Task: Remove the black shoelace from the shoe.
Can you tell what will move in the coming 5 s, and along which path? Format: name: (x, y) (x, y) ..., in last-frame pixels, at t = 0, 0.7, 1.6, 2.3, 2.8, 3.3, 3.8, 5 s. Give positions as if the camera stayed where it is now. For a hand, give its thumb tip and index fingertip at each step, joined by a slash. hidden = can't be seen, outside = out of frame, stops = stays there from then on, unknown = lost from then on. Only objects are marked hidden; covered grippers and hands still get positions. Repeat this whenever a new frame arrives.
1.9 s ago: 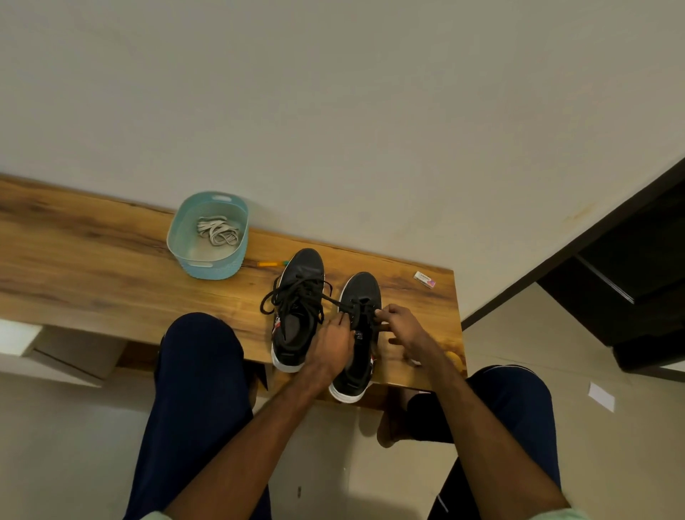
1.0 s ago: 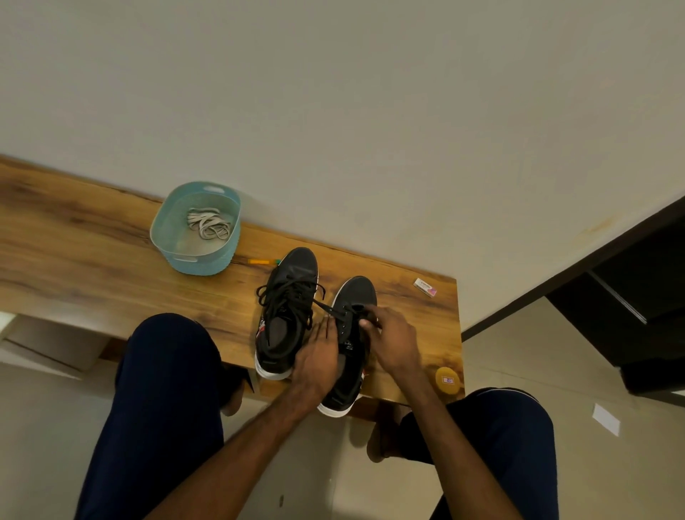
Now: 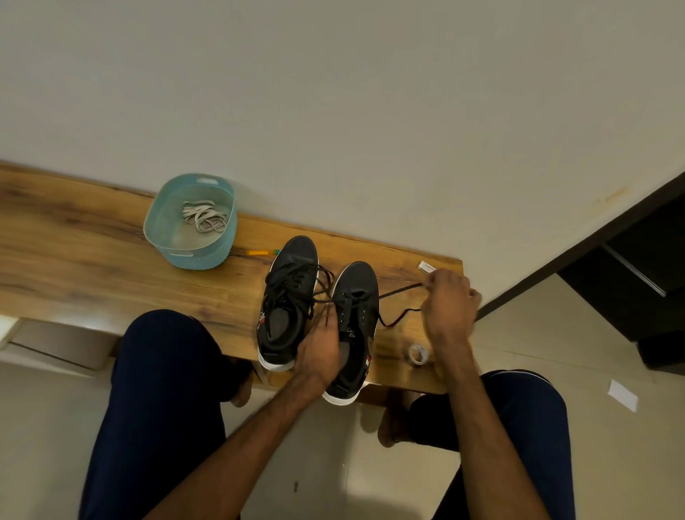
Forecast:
black shoelace: (385, 296) (402, 306) (360, 300) (351, 296) (362, 297) (362, 299) (364, 298) (326, 288)
left hand: (333, 335)/(329, 295) (333, 338)/(327, 296) (331, 281)/(337, 285) (317, 261)/(323, 264) (336, 278)/(337, 271) (345, 296)/(348, 288) (352, 305)/(350, 295) (286, 245)/(289, 237)
right hand: (437, 296)/(434, 281) (439, 290)/(437, 281) (369, 329)/(368, 327) (364, 332)/(362, 320) (366, 333)/(362, 328) (363, 335)/(360, 331) (361, 339)/(363, 311) (363, 341)/(371, 311)

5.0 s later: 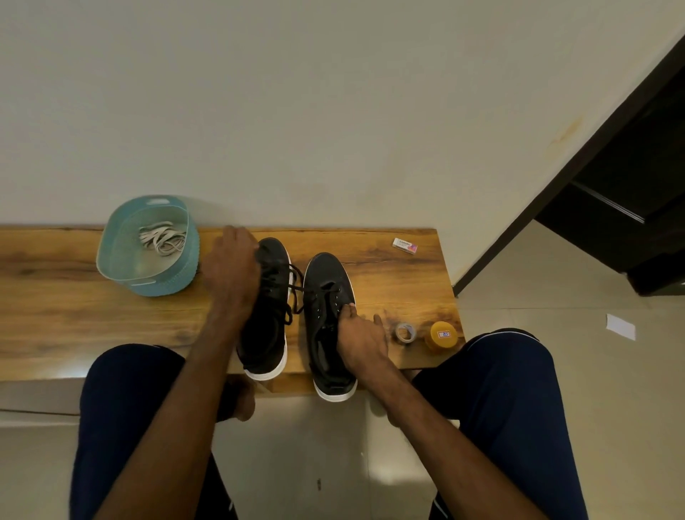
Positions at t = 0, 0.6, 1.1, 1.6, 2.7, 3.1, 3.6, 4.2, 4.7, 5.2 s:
black shoelace: (296, 286) (310, 290) (336, 287) (336, 280) (359, 291) (324, 290) (364, 290) (378, 289) (373, 288) (364, 290)
left hand: (245, 251)/(247, 243) (331, 312)/(309, 306) (325, 313)/(310, 303) (323, 314)/(310, 302) (323, 326)/(306, 294) (319, 327)/(302, 297) (328, 304)/(310, 286) (331, 295)/(331, 284) (327, 278)/(324, 281) (336, 285)/(333, 281)
right hand: (346, 331)/(350, 300) (327, 298)/(324, 292) (354, 270)/(349, 279) (360, 256)/(353, 260) (381, 267)/(371, 251) (347, 270)/(340, 275) (374, 257)/(371, 255) (342, 306)/(346, 306) (353, 310)/(352, 303) (351, 314)/(351, 307)

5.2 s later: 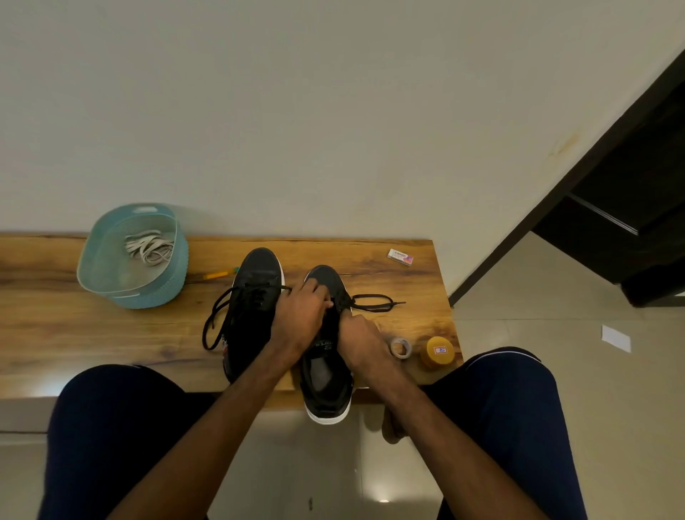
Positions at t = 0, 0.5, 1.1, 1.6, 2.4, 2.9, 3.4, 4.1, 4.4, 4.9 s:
black shoelace: (359, 303) (357, 304) (290, 284) (332, 299) (291, 296) (314, 298) (255, 254) (220, 291) (220, 291) (231, 291)
left hand: (330, 299)/(326, 294) (312, 291)/(315, 269) (254, 253)/(252, 253) (327, 305)/(333, 295) (279, 262)/(283, 247) (319, 300)/(320, 291) (219, 238)/(219, 238) (306, 317)/(291, 312) (315, 324)/(307, 322) (309, 322)/(309, 327)
right hand: (344, 329)/(344, 322) (342, 332)/(341, 325) (345, 331)/(343, 324) (344, 330)/(345, 322) (329, 341)/(342, 308) (321, 360)/(337, 309) (331, 362)/(353, 317) (341, 348)/(356, 312) (333, 302)/(334, 296) (307, 306)/(304, 307)

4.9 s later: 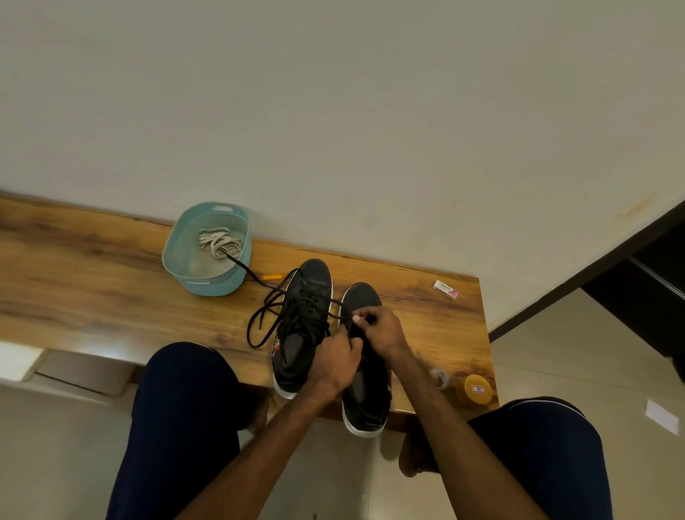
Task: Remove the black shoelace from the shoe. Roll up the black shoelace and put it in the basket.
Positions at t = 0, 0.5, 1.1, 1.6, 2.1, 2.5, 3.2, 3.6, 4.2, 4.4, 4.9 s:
black shoelace: (289, 295) (293, 296) (286, 296) (304, 287) (374, 319) (346, 298) (352, 303) (389, 315) (381, 259) (397, 299) (353, 234)
left hand: (356, 336)/(354, 341) (361, 340)/(348, 329) (361, 348)/(343, 318) (364, 342)/(345, 317) (354, 346)/(340, 316) (359, 347)/(344, 313) (349, 353)/(339, 313) (339, 350)/(326, 313) (369, 287)/(384, 287) (385, 209)/(412, 228) (398, 49)/(423, 93)
right hand: (353, 320)/(350, 321) (369, 318)/(365, 314) (387, 309)/(383, 308) (370, 326)/(365, 317) (448, 326)/(446, 318) (365, 325)/(363, 323) (366, 327)/(367, 320) (460, 307)/(461, 309) (392, 268)/(382, 268) (392, 242)/(380, 233) (533, 45)/(519, 23)

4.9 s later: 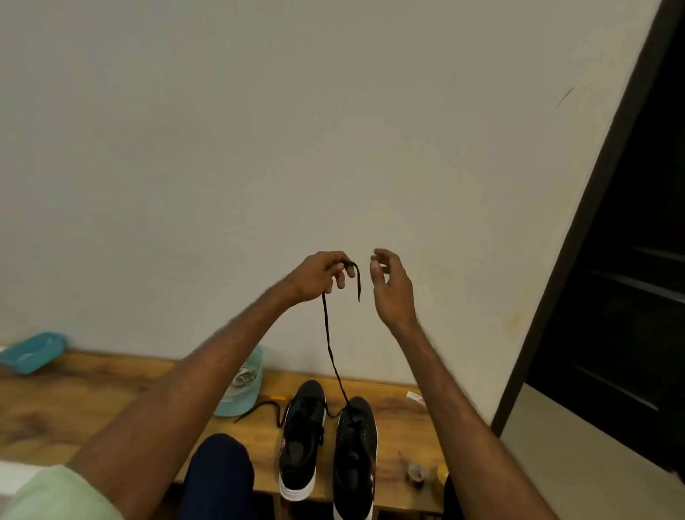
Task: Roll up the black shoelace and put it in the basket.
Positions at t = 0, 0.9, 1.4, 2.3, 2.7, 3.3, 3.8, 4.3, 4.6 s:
black shoelace: (327, 332) (331, 336) (332, 331) (363, 274) (352, 306) (364, 296) (358, 286) (361, 300) (350, 324)
left hand: (337, 264)/(348, 276) (333, 267)/(344, 276) (347, 280)/(353, 296) (353, 288)/(352, 311) (339, 262)/(332, 281) (346, 290)/(339, 309) (344, 293)/(350, 311) (360, 337)/(350, 351) (347, 302)/(347, 307)
right hand: (377, 262)/(375, 254) (338, 276)/(323, 289) (359, 226)/(334, 228) (373, 242)/(344, 244) (344, 274)/(325, 305) (358, 273)/(340, 294) (368, 255)/(336, 266) (363, 273)/(338, 282) (350, 292)/(325, 308)

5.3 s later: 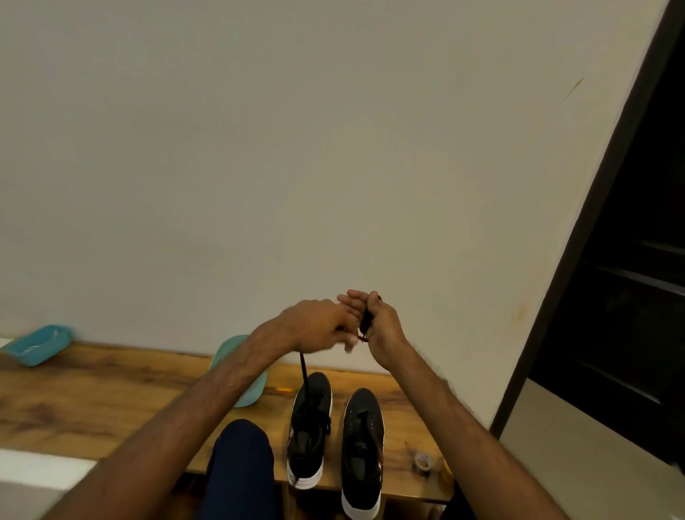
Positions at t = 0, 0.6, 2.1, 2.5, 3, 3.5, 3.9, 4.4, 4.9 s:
black shoelace: (366, 319) (361, 306) (368, 309) (367, 313) (358, 331) (359, 330) (358, 321) (363, 330) (365, 314)
left hand: (355, 329)/(351, 337) (349, 315)/(351, 333) (359, 320)/(355, 310) (351, 320)/(345, 322) (345, 327)/(357, 322) (344, 325)/(352, 344) (349, 313)/(354, 328) (347, 351)/(346, 367) (366, 369)/(363, 391)
right hand: (369, 294)/(343, 301) (370, 276)/(338, 286) (374, 284)/(350, 286) (372, 288)/(350, 290) (347, 301)/(344, 316) (358, 312)/(356, 330) (362, 299)/(352, 310) (355, 320)/(346, 337) (372, 298)/(349, 305)

